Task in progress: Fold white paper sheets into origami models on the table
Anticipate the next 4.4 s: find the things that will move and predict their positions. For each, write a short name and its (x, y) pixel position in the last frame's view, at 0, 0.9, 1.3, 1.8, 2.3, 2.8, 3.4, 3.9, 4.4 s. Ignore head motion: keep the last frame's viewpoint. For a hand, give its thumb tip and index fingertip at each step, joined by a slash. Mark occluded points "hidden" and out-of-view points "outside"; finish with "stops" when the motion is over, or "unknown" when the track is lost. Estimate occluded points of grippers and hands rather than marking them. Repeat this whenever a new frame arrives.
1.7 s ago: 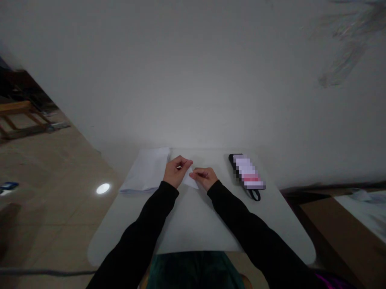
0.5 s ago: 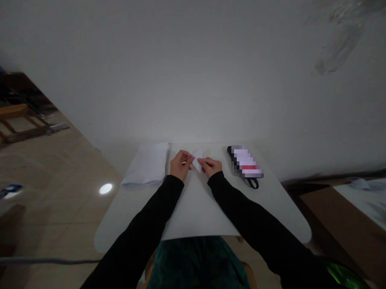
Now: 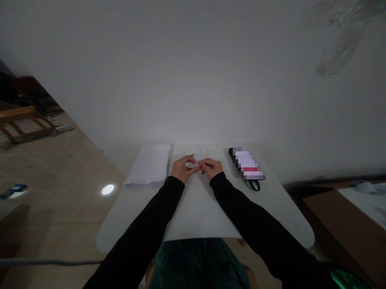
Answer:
small white folded origami paper: (198, 159) (200, 160) (200, 160) (201, 163) (197, 162) (196, 163) (196, 161) (195, 160) (200, 170)
left hand: (201, 167)/(196, 160) (202, 166)/(195, 164) (202, 166)/(194, 165) (204, 170)/(196, 167) (196, 167)/(197, 157) (195, 162)/(194, 157) (200, 163)/(196, 159) (201, 166)/(193, 154) (200, 170)/(199, 170)
right hand: (198, 162)/(198, 165) (203, 159)/(197, 162) (203, 159)/(199, 163) (202, 163)/(198, 162) (199, 165)/(198, 168) (202, 161)/(200, 158) (204, 161)/(200, 161) (201, 160)/(200, 157) (201, 170)/(202, 169)

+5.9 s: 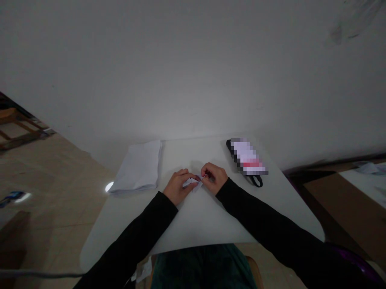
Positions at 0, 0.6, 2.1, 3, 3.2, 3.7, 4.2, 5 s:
small white folded origami paper: (194, 182) (194, 182) (191, 189) (175, 178) (175, 178) (171, 176) (176, 178) (185, 171)
left hand: (197, 184)/(200, 180) (199, 184)/(200, 183) (187, 187)/(194, 181) (160, 157)/(182, 152) (165, 155)/(189, 158) (165, 155)/(184, 154) (172, 156)/(188, 162) (181, 162)/(183, 158)
right hand: (206, 178)/(204, 178) (204, 181)/(201, 182) (199, 183)/(191, 184) (182, 175)/(176, 177) (179, 177)/(177, 179) (174, 176)/(170, 180) (176, 179)/(178, 180) (188, 162)/(189, 156)

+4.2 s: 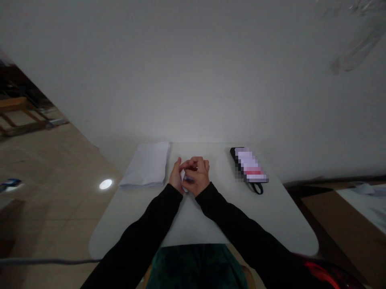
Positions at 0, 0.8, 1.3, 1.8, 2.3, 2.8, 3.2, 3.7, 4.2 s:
small white folded origami paper: (183, 177) (192, 172) (195, 173) (195, 175) (193, 178) (193, 178) (193, 178) (194, 174) (194, 169)
left hand: (182, 157)/(196, 164) (189, 163)/(191, 160) (195, 165)/(190, 167) (194, 166)/(191, 167) stops
right hand: (183, 178)/(185, 180) (196, 163)/(197, 159) (197, 165)/(194, 160) (195, 164)/(193, 164) stops

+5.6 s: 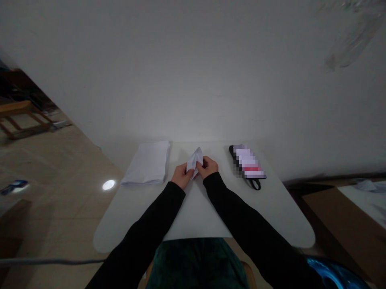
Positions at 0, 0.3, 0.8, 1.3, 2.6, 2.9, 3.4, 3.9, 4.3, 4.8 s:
small white folded origami paper: (195, 161) (196, 164) (194, 163) (193, 166) (193, 164) (192, 163) (191, 172) (194, 175) stops
left hand: (194, 170)/(197, 170) (192, 173)/(197, 170) (190, 163)/(189, 161) (186, 158)/(186, 160) (193, 165)/(194, 163) (190, 164)/(192, 167) (187, 161)/(189, 157) (192, 165)/(194, 163) (192, 167)/(194, 165) (192, 165)/(191, 166)
right hand: (198, 163)/(199, 165) (196, 165)/(198, 165) (198, 162)/(199, 154) (198, 167)/(191, 163) (196, 164)/(197, 163) (194, 163)/(198, 169) (192, 164)/(192, 164) stops

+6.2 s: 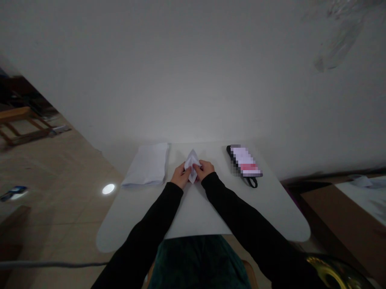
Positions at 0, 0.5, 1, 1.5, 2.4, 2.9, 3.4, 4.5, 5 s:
small white folded origami paper: (192, 164) (192, 162) (193, 161) (198, 154) (199, 149) stops
white paper sheet: (147, 164) (147, 164) (147, 164) (147, 164) (147, 164) (153, 157) (159, 146) (188, 153) (185, 154)
left hand: (192, 168)/(194, 166) (192, 172)/(195, 168) (192, 173)/(194, 167) (191, 161)/(191, 154) (169, 154)/(159, 155) (161, 155)/(159, 160) (148, 138)/(150, 142) (182, 156)/(179, 148) (180, 157)/(171, 138)
right hand: (193, 164)/(197, 171) (194, 164)/(195, 169) (194, 164)/(196, 169) (201, 155)/(206, 151) (190, 167)/(190, 169) (190, 165)/(189, 165) (188, 159)/(185, 160) (199, 167)/(195, 157) (199, 166)/(197, 169)

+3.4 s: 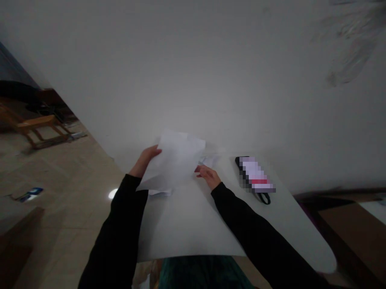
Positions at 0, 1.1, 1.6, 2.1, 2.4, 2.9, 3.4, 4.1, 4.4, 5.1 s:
white paper sheet: (174, 160) (201, 166) (199, 169) (204, 178) (206, 186) (213, 187) (218, 182) (218, 170) (217, 169) (215, 167)
left hand: (160, 149)/(162, 152) (192, 167)/(188, 158) (189, 168)/(181, 148) (190, 165)/(195, 169) (202, 178)/(199, 178) (204, 175)/(202, 172) (206, 174)/(205, 168) (203, 172)/(198, 157) (201, 169)/(197, 158) (195, 164)/(188, 162)
right hand: (198, 170)/(194, 170) (209, 179)/(205, 168) (209, 178)/(207, 181) (211, 174)/(210, 174) (214, 167)/(216, 172) (213, 170)/(215, 174) (216, 165)/(218, 169) (223, 161)/(224, 162) (223, 161)/(226, 163) (226, 159)/(229, 161)

